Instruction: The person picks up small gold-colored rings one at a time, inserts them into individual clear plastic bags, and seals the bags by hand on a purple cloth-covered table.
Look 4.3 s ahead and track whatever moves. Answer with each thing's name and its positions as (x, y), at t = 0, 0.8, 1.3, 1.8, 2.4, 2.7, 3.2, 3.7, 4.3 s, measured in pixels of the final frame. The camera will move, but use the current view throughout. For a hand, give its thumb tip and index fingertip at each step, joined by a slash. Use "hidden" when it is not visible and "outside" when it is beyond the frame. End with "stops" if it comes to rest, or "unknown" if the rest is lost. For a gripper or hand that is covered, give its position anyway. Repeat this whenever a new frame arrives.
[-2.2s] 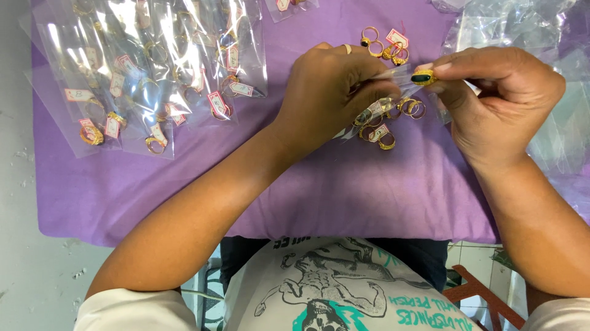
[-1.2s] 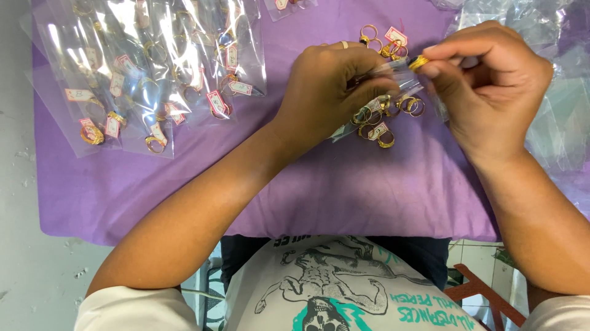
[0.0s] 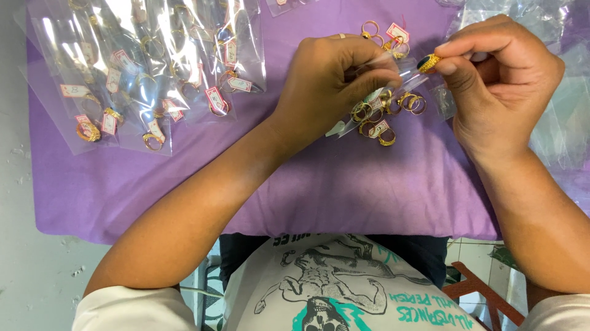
gold ring with green stone and tag: (428, 63) (412, 68) (401, 76) (395, 76) (393, 61) (393, 60) (394, 64) stops
left hand: (401, 74)/(391, 85) (407, 88)/(367, 95) (404, 86)/(371, 97) (402, 86)/(394, 79) (396, 70)/(378, 81) (398, 71)/(387, 77) (403, 74)/(390, 77) (406, 80)/(390, 84) (404, 81)/(391, 84)
right hand: (442, 56)/(445, 49) (413, 62)/(429, 53) (401, 69)/(416, 65) (407, 69)/(399, 66) (415, 54)/(442, 41) (419, 49)/(418, 49) (416, 48)/(436, 45) (411, 56)/(426, 55) (416, 57)/(427, 57)

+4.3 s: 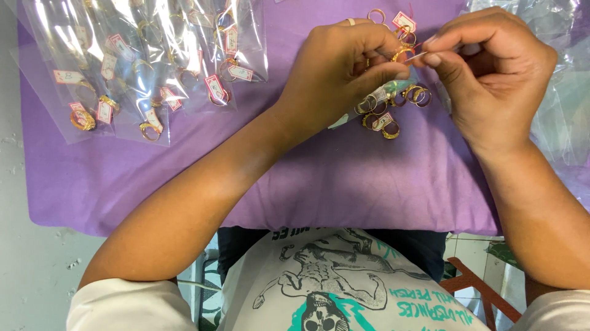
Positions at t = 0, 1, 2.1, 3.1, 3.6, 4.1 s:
gold ring with green stone and tag: (399, 56) (402, 57) (385, 84) (369, 83) (375, 90) (412, 80)
small clear plastic bag: (374, 96) (376, 96) (373, 104) (378, 84) (389, 82) (407, 77)
left hand: (412, 70)/(397, 74) (412, 70)/(397, 76) (408, 58)/(406, 69) (399, 32)/(387, 69) (409, 47)/(415, 41) (413, 52)/(406, 58)
right hand: (424, 46)/(435, 47) (423, 46)/(433, 41) (404, 62)/(431, 43) (417, 60)/(426, 41) (426, 55)/(465, 24) (460, 52)/outside

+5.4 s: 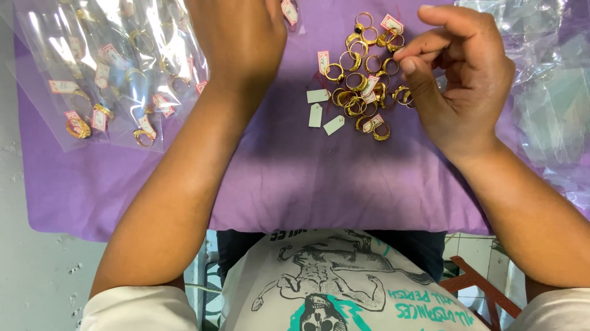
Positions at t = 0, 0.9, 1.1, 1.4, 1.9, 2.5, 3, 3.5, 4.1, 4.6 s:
gold ring with green stone and tag: (291, 18) hidden hidden hidden hidden (276, 20) stops
small clear plastic bag: (291, 17) hidden hidden hidden hidden (271, 13) stops
small clear plastic bag: hidden hidden hidden hidden (548, 123) (388, 84) (375, 32) (395, 40) (405, 47) (406, 66)
left hand: outside/(257, 12) (308, 24)/(298, 2) (302, 19)/(291, 7) (305, 10)/(296, 5) (333, 5)/outside (389, 71)/(366, 72) (350, 11)/(347, 35) (393, 80)/(380, 43) (402, 61)/(414, 76) (410, 52)/(435, 68)
right hand: (404, 54)/(428, 17) (453, 45)/(453, 49) outside (519, 145)/(550, 106) (561, 117)/(564, 116) (393, 62)/(413, 79) (409, 54)/(403, 59) (399, 60)/(413, 79) (402, 80)/(414, 92) (400, 80)/(416, 97)

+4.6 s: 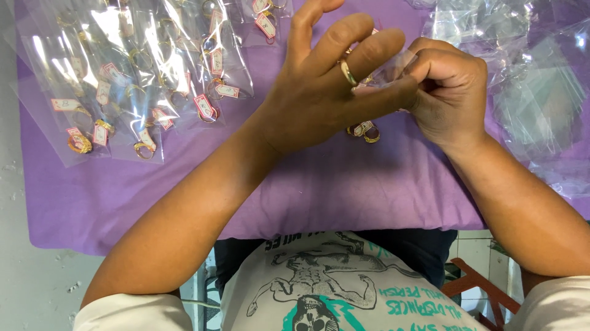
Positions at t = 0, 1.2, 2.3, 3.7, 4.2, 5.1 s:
small clear plastic bag: (391, 70) hidden (393, 80) (323, 30) (322, 31) (329, 30)
gold ring: hidden hidden hidden (360, 89) (369, 78) hidden
left hand: (393, 57)/(417, 69) (386, 77)/(406, 78) (371, 68)/(366, 76) (286, 12)/(304, 17) (288, 12)/(306, 20) (294, 14)/(306, 22)
right hand: (386, 83)/(403, 99) (398, 78)/(390, 85) (365, 88)/(381, 75) (357, 82)/(364, 85) (369, 69)/(364, 65) (340, 97)/(329, 90)

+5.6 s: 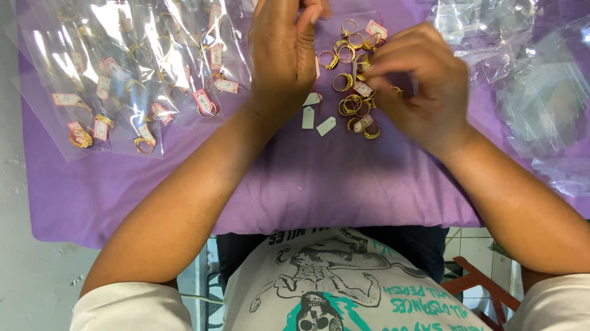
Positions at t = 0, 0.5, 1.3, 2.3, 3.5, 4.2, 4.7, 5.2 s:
small clear plastic bag: (337, 22) (364, 39) (367, 49) (363, 56) (272, 11) (266, 4) stops
gold ring: (365, 66) (398, 43) (384, 40) hidden (271, 4) hidden hidden hidden
left hand: (308, 5)/(319, 18) (335, 16)/(337, 29) (343, 29)/(343, 37) (352, 44)/(359, 44) outside/(221, 13) (252, 15)/outside (263, 18)/outside (279, 18)/outside
right hand: (367, 71)/(373, 73) (410, 44)/(434, 32) (394, 49)/(425, 5) (367, 86)/(408, 33) (403, 45)/(407, 32) unknown

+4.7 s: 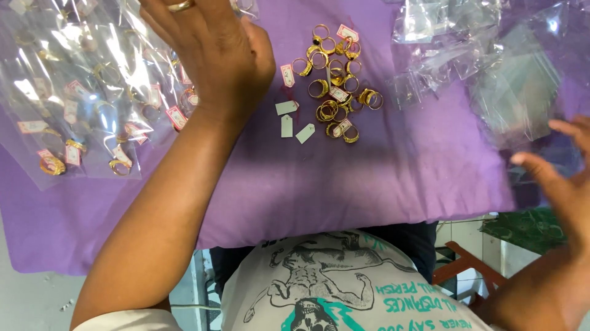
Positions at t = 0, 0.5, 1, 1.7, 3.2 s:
small clear plastic bag: hidden (562, 183) (407, 84) (366, 40) (327, 31)
left hand: (237, 28)/outside (253, 28)/outside (304, 63)/(318, 23) (305, 71)/(339, 43) (302, 33)/(311, 23)
right hand: (516, 157)/(552, 123) (582, 186)/(582, 156) (445, 55)/(434, 23) (372, 30)/(365, 9) (357, 46)/(378, 23)

